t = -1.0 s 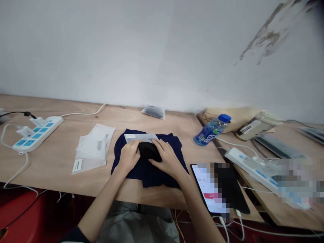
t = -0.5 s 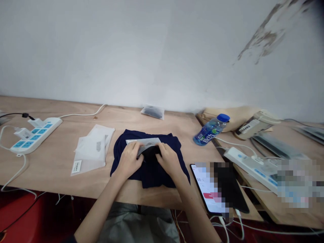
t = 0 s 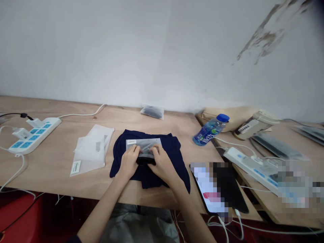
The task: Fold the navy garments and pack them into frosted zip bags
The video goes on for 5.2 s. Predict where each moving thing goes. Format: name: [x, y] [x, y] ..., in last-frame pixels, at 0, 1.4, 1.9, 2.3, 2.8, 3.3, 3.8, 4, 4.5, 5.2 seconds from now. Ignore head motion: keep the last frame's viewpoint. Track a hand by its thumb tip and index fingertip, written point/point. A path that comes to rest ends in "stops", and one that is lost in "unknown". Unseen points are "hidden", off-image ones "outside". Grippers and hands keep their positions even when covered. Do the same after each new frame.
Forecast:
left hand: [135, 157]/[142, 154] [137, 157]/[143, 157] [123, 165]/[123, 162] [129, 156]/[129, 163] [128, 161]/[126, 169] [132, 166]/[129, 175] stops
right hand: [153, 161]/[150, 153] [156, 158]/[153, 154] [160, 160]/[161, 160] [161, 158]/[163, 160] [158, 163]/[162, 164] [132, 169]/[130, 174] [137, 167]/[138, 176] [141, 165]/[142, 174] [145, 163]/[147, 172] [149, 162]/[151, 171]

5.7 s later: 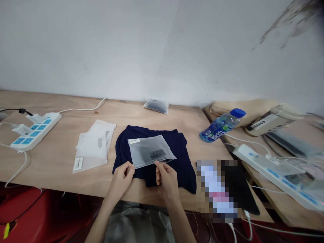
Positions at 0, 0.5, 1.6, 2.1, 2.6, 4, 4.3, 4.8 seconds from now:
left hand: [134, 165]/[131, 174] [134, 165]/[132, 174] [133, 165]/[131, 173] [133, 164]/[131, 173] [133, 164]/[131, 173] [129, 164]/[127, 172] [129, 160]/[130, 169] [131, 161]/[130, 170]
right hand: [155, 160]/[157, 170] [157, 160]/[159, 169] [162, 159]/[164, 168] [164, 158]/[165, 166] [165, 158]/[167, 166] [162, 155]/[164, 151] [162, 155]/[167, 149] [159, 155]/[168, 152]

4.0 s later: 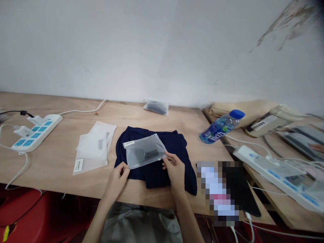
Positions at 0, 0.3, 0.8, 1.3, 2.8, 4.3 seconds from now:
folded dark garment: [145, 151] [145, 150] [146, 151] [145, 152] [147, 150] [151, 137]
frosted zip bag: [145, 151] [145, 150] [145, 150] [145, 152] [147, 150] [151, 136]
left hand: [129, 166]/[127, 173] [129, 162]/[130, 170] [131, 162]/[130, 171] [127, 161]/[128, 169] [136, 157]/[140, 154] [142, 126]/[141, 129]
right hand: [162, 156]/[164, 152] [162, 156]/[167, 151] [159, 156]/[168, 153] [168, 158]/[176, 155] [158, 160]/[154, 155] [161, 128]/[159, 130]

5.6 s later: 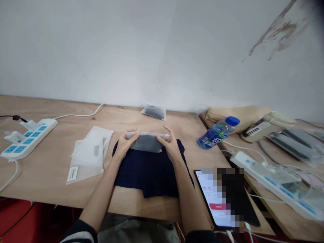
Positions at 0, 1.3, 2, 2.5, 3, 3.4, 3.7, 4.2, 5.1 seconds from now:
folded dark garment: [147, 142] [146, 140] [155, 122] stops
frosted zip bag: [147, 141] [146, 138] [155, 122] stops
navy boxer briefs: [148, 165] [148, 165] [148, 164] [149, 163] [150, 165] [150, 175] [151, 179] [150, 177] [154, 177]
left hand: [138, 134]/[136, 130] [134, 132]/[134, 134] [132, 134]/[135, 135] [130, 137]/[134, 133] [126, 143]/[129, 141] [111, 186]/[116, 184] [117, 199]/[120, 188] [139, 166]/[138, 153] [129, 168]/[131, 161]

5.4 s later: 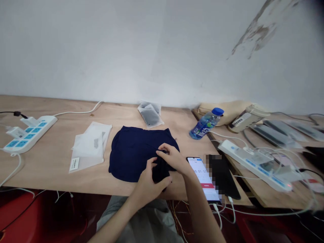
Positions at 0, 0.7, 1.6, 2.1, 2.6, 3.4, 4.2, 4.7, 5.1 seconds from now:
navy boxer briefs: [147, 163] [149, 159] [146, 166] [142, 162] [137, 160] [141, 162] stops
left hand: [167, 175]/[158, 159] [149, 163]/[152, 161] [163, 149]/[159, 155] [142, 148]/[138, 154] [124, 156]/[120, 157] [143, 160]/[149, 150] [137, 159]/[140, 146] [137, 160]/[139, 147] [135, 159]/[135, 146]
right hand: [158, 150]/[158, 151] [161, 168]/[165, 168] [157, 169]/[168, 161] [153, 175]/[151, 162] [141, 179]/[134, 165] [144, 192]/[136, 177] [147, 163]/[152, 160] [143, 161]/[148, 157] [143, 160]/[148, 160]

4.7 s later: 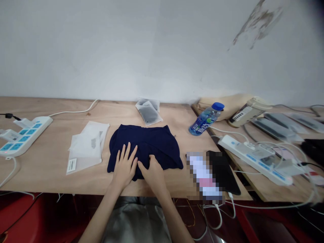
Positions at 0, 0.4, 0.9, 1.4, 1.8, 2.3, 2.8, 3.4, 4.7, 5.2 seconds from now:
navy boxer briefs: [140, 159] [140, 159] [143, 162] [141, 163] [149, 165] [149, 167] [149, 167] [152, 163] [152, 150] [151, 143]
frosted zip bag: [85, 153] [85, 153] [83, 148] [82, 147] [98, 130] [143, 135] [146, 138] [143, 140] [149, 142] [149, 142]
left hand: [136, 159]/[137, 146] [134, 158]/[133, 145] [102, 152]/[94, 147] [92, 153]/[91, 153] [90, 137]/[92, 134] [133, 142]/[140, 135] [135, 152]/[145, 144] [135, 161]/[145, 151] [140, 152]/[148, 142] [138, 154]/[146, 146]
right hand: [142, 160]/[147, 155] [141, 159]/[146, 158] [148, 158]/[151, 154] [141, 158]/[146, 152] [152, 159]/[155, 148] [154, 161]/[155, 149] [153, 155]/[150, 144] [155, 147]/[154, 142] [149, 164]/[145, 154] [143, 149]/[141, 141]

